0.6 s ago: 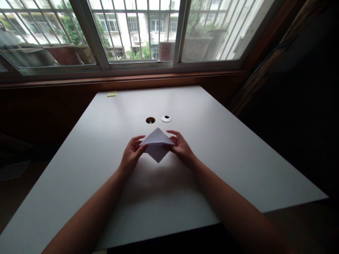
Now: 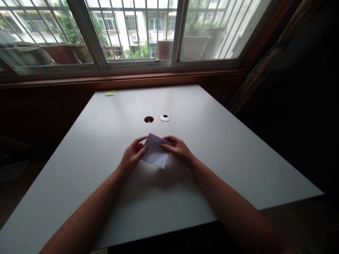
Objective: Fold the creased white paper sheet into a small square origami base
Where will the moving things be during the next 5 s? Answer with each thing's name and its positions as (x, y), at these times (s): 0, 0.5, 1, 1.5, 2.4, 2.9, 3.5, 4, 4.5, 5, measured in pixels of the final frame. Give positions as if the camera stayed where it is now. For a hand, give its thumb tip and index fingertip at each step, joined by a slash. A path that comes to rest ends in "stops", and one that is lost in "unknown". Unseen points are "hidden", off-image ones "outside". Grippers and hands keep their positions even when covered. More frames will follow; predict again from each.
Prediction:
folded white paper: (155, 151) (156, 154) (155, 147) (158, 148) (157, 146) (158, 148) (159, 157) (161, 155) (163, 155) (165, 152)
left hand: (148, 148)/(148, 138) (147, 146)/(148, 143) (143, 144)/(143, 141) (147, 144)/(146, 138) (153, 149)/(148, 136) (155, 150)/(145, 132) (153, 149)/(152, 142) (153, 149)/(152, 143) (160, 162)/(158, 140) (157, 156)/(157, 141)
right hand: (163, 147)/(161, 142) (163, 148)/(158, 144) (162, 146)/(161, 138) (165, 143)/(166, 130) (171, 136)/(174, 130) (168, 138)/(167, 139) (165, 142)/(167, 134) (165, 141)/(166, 140) (168, 138)/(169, 141) (171, 136)/(172, 140)

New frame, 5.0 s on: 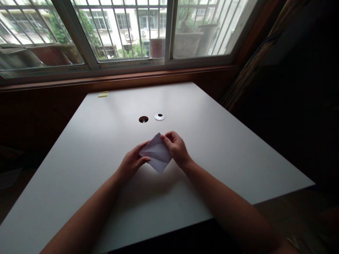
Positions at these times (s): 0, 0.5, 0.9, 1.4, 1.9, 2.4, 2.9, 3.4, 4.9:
folded white paper: (157, 152) (158, 152) (158, 151) (157, 150) (156, 154) (155, 149) (154, 161) (153, 158) (156, 161)
left hand: (150, 158)/(149, 142) (145, 155)/(146, 140) (145, 153)/(146, 144) (144, 151)/(145, 143) (148, 152)/(147, 142) (145, 150)/(145, 154) (145, 151)/(146, 144) (144, 150)/(144, 144) (147, 153)/(147, 148)
right hand: (163, 136)/(165, 139) (164, 136)/(166, 138) (163, 137)/(166, 138) (163, 137)/(165, 138) (159, 142)/(161, 138) (162, 139)/(162, 138) (156, 147)/(154, 143) (157, 147)/(157, 140) (154, 146)/(158, 145)

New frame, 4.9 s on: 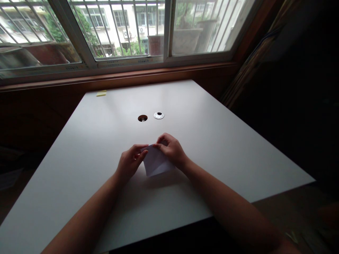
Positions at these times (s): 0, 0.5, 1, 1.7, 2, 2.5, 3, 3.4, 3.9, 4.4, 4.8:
folded white paper: (156, 160) (153, 155) (156, 157) (154, 164) (154, 165) (153, 162) (149, 150) (150, 146) (144, 137) (142, 135) (142, 135)
left hand: (146, 153)/(147, 147) (142, 149)/(142, 142) (145, 150)/(146, 146) (147, 152)/(146, 156) (147, 152)/(146, 156) (146, 150)/(146, 154) (139, 144)/(140, 148) (139, 144)/(138, 147) (135, 141)/(133, 141) (133, 139)/(133, 138) (134, 140)/(136, 139)
right hand: (154, 144)/(158, 144) (156, 142)/(158, 137) (157, 141)/(160, 144) (155, 144)/(157, 148) (154, 145)/(156, 149) (154, 144)/(157, 149) (154, 145)/(155, 141) (156, 143)/(159, 143) (157, 141)/(160, 132) (158, 140)/(158, 140) (159, 140)/(160, 140)

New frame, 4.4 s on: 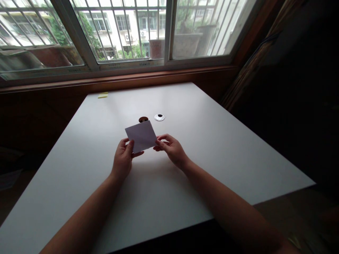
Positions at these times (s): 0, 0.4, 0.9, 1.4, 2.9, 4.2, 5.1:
folded white paper: (141, 137) (142, 136) (144, 138) (147, 138) (148, 144) (155, 160) (155, 163)
left hand: (133, 141)/(133, 139) (134, 141)/(136, 141) (136, 142)/(138, 143) (139, 145)/(140, 147) (143, 152)/(141, 142) (150, 158)/(150, 143) (151, 158)/(146, 138)
right hand: (158, 141)/(158, 142) (159, 141)/(160, 141) (155, 144)/(158, 136) (154, 146)/(157, 139) (158, 143)/(162, 131) (155, 147)/(156, 138) (152, 151)/(155, 149)

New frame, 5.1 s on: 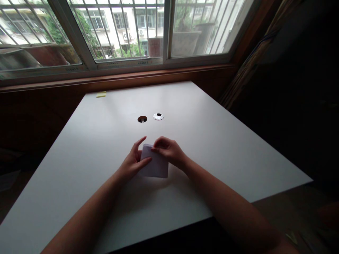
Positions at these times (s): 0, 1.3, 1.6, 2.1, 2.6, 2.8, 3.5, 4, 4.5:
folded white paper: (155, 162) (154, 161) (153, 158) (155, 155) (152, 149) (150, 155) (153, 157) (155, 159) (156, 159)
left hand: (151, 158)/(146, 138) (147, 153)/(148, 145) (147, 152)/(147, 143) (150, 155)/(146, 139) (142, 148)/(144, 152) (142, 148)/(144, 144) (145, 150)/(145, 146) (146, 152)/(148, 147) (143, 149)/(146, 144)
right hand: (152, 150)/(155, 149) (155, 143)/(154, 146) (155, 144)/(155, 139) (157, 142)/(158, 137) (158, 141)/(155, 142) (155, 145)/(153, 146) (156, 144)/(162, 150) (158, 141)/(159, 147) (160, 139)/(164, 147)

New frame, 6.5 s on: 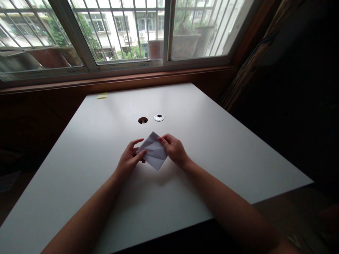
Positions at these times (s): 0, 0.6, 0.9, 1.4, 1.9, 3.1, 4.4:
folded white paper: (154, 150) (154, 148) (154, 149) (154, 153) (153, 151) (153, 159) (150, 153)
left hand: (146, 151)/(144, 140) (144, 152)/(142, 139) (144, 155)/(139, 137) (142, 154)/(140, 151) (148, 160)/(149, 152) (142, 148)/(143, 140) (137, 144)/(134, 145)
right hand: (160, 138)/(160, 143) (163, 136)/(163, 142) (162, 137)/(162, 142) (158, 142)/(156, 146) (159, 140)/(156, 139) (156, 147)/(154, 146) (157, 147)/(159, 132)

